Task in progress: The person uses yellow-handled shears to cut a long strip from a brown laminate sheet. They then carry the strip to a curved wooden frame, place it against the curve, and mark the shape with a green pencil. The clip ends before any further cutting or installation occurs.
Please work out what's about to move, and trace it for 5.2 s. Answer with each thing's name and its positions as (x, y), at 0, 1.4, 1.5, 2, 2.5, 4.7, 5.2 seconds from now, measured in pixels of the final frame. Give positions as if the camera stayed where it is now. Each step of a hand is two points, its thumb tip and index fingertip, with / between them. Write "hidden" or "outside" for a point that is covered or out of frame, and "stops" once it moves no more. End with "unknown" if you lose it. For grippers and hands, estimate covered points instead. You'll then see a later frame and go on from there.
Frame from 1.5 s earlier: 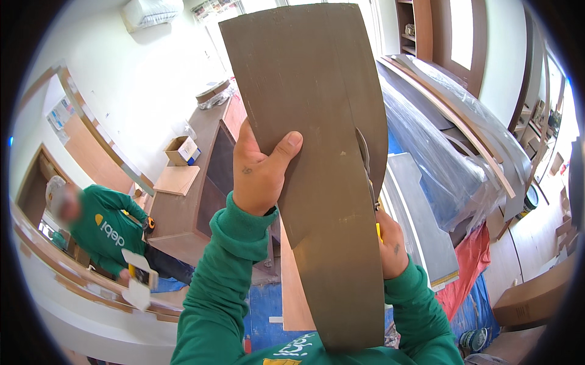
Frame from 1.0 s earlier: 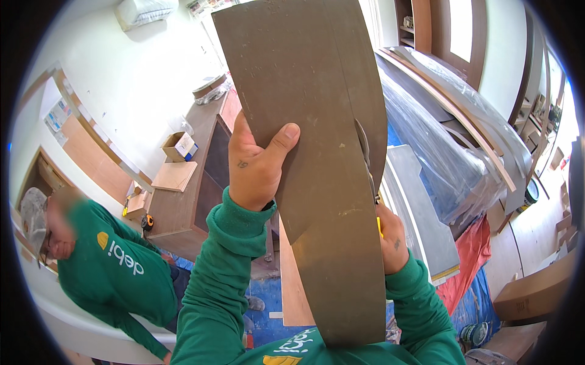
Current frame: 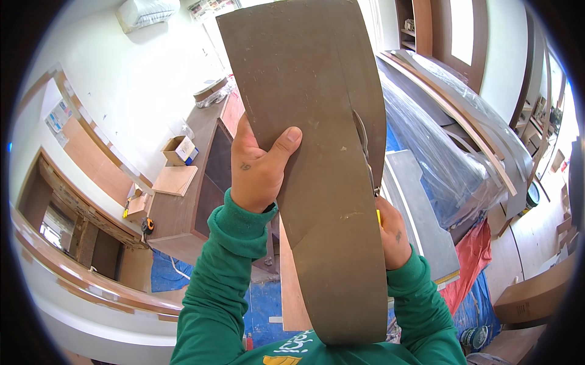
wide brown laminate sheet: (320, 169) (318, 170) (317, 170) (317, 172) (320, 174) (315, 197) (312, 205)
yellow-handled shears: (376, 192) (374, 183) (373, 182) (374, 179) (375, 176) (374, 195) (368, 198)
left hand: (297, 131)/(282, 103) (294, 133)/(282, 104) (295, 134)/(282, 104) (295, 137)/(281, 105) (299, 141)/(284, 108) (267, 105)/(263, 84) (267, 117)/(261, 96)
right hand: (360, 214)/(363, 212) (354, 207)/(356, 202) (353, 207)/(355, 200) (354, 202)/(354, 197) (355, 198)/(353, 194) (351, 222)/(362, 217) (350, 226)/(356, 222)

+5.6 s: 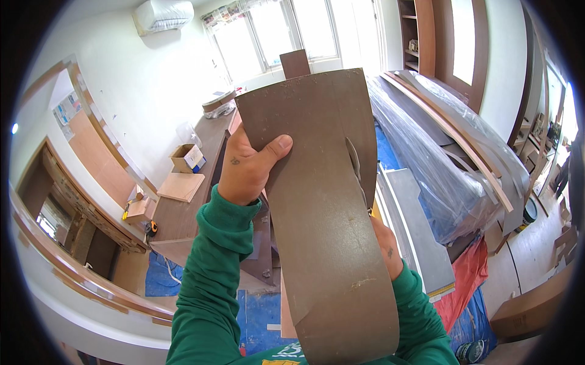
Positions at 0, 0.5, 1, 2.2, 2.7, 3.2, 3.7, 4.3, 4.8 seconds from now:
wide brown laminate sheet: (322, 214) (323, 217) (324, 218) (327, 221) (318, 199) (317, 209) (323, 215) stops
left hand: (287, 137)/(280, 115) (289, 141)/(285, 120) (292, 145)/(285, 118) (294, 145)/(289, 124) (293, 149)/(290, 124) (287, 158)/(284, 134) (293, 162)/(289, 137) (294, 165)/(290, 141) (294, 168)/(291, 143)

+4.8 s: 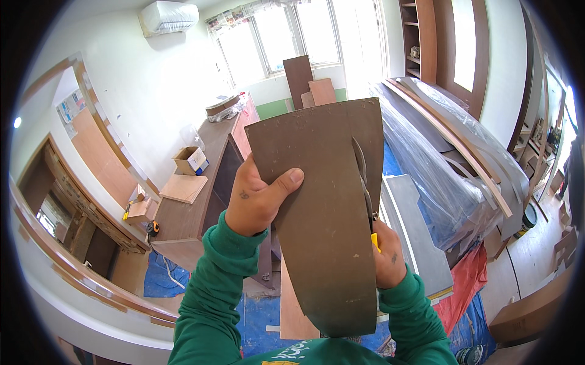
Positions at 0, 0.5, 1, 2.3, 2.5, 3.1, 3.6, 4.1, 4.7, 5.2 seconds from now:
wide brown laminate sheet: (324, 216) (323, 217) (324, 216) (323, 224) (324, 224) (326, 225) (326, 230) (331, 227) (335, 234) (339, 236)
yellow-handled shears: (374, 217) (373, 215) (373, 213) (374, 214) (373, 214) (375, 212) (372, 209) (369, 202) (363, 201) (363, 202)
left hand: (298, 170)/(294, 147) (298, 174)/(294, 149) (301, 179)/(297, 152) (303, 187)/(300, 161) (303, 188)/(300, 161) (305, 192)/(303, 161) (306, 191)/(303, 161) (310, 186)/(309, 161) (321, 183)/(321, 164) (325, 187)/(326, 171)
right hand: (357, 237)/(361, 235) (355, 234)/(360, 235) (355, 233)/(361, 233) (356, 233)/(357, 231) (356, 234)/(358, 231) (358, 232)/(357, 227) (357, 229)/(357, 226) (357, 221)/(352, 213) (353, 215)/(352, 219) (354, 218)/(351, 218)

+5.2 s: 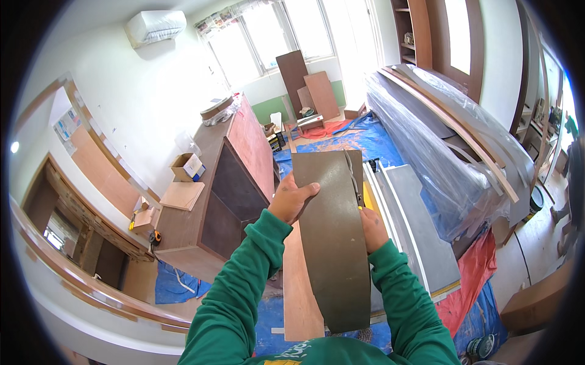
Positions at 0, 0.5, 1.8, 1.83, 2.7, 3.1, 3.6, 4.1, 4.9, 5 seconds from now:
wide brown laminate sheet: (333, 239) (318, 253) (326, 281) stops
yellow-handled shears: (359, 199) (372, 208) (421, 183) (419, 181) (345, 253) (341, 265) stops
narrow brown laminate strip: hidden (363, 274) (323, 250) (311, 254) (240, 259) (274, 256) (382, 340) outside hidden hidden
left hand: (318, 186)/(318, 169) (296, 199)/(297, 192) (303, 215)/(312, 215) (290, 213)/(299, 213) (259, 258)/(267, 254) (296, 281)/(303, 265) (381, 276)/(382, 271) (481, 348)/(473, 358) (501, 362)/outside (505, 364)/outside
right hand: (351, 216)/(349, 216) (368, 209)/(365, 222) (420, 188)/(403, 183) (417, 184)/(402, 181) (339, 274)/(357, 242) (333, 291)/(334, 286) outside outside unknown

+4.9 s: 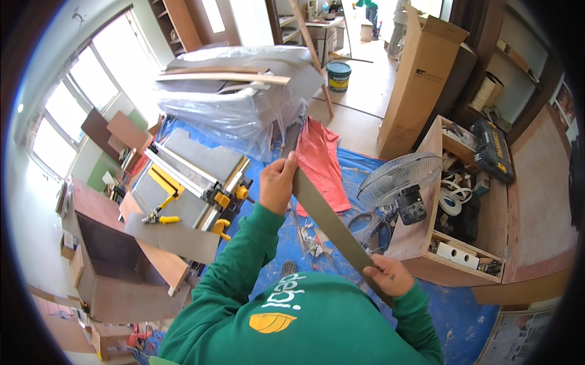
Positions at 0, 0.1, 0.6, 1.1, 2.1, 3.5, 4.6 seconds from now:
narrow brown laminate strip: (338, 233) (339, 228) (330, 207) (334, 197) (326, 219) (365, 167) (332, 90)
left hand: (290, 155)/(296, 174) (288, 150)/(301, 168) (327, 167)/(337, 162) (341, 185)/(346, 177) (340, 183)/(347, 180) (300, 175)/(302, 151) (267, 115)/(255, 97)
right hand: (366, 271)/(369, 271) (369, 268)/(369, 267) (371, 208)/(374, 211) (364, 167)/(365, 164) (352, 186)/(354, 187) (488, 167)/(481, 163) (447, 71)/(448, 73)

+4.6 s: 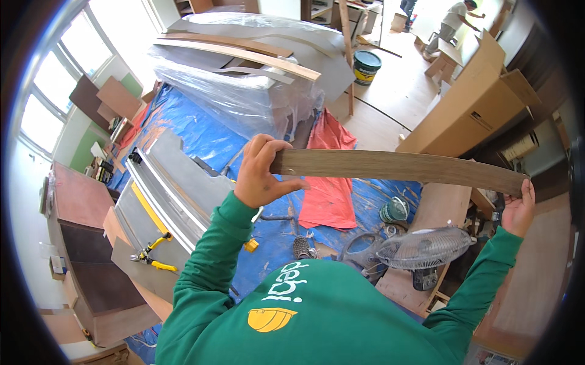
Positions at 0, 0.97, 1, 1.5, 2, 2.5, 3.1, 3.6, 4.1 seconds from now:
narrow brown laminate strip: (407, 166) (382, 65) (384, 64) (401, 52) (400, 48) (388, 52) (384, 83) (397, 77) (436, 75)
left hand: (304, 183)/(287, 149) (379, 95)/(377, 100) (383, 89)/(381, 95) (404, 70)/(404, 75) (398, 59)/(397, 66) (388, 60)/(384, 65) (369, 94)/(370, 95) (386, 85)/(390, 87) (411, 69)/(414, 72)
right hand: (528, 182)/(525, 175) (457, 50)/(455, 51) (445, 56)/(442, 56) (410, 80)/(407, 77) (402, 64)/(401, 63) (394, 74)/(392, 75) (396, 151)/(399, 156) (410, 104)/(411, 105) (419, 74)/(421, 74)

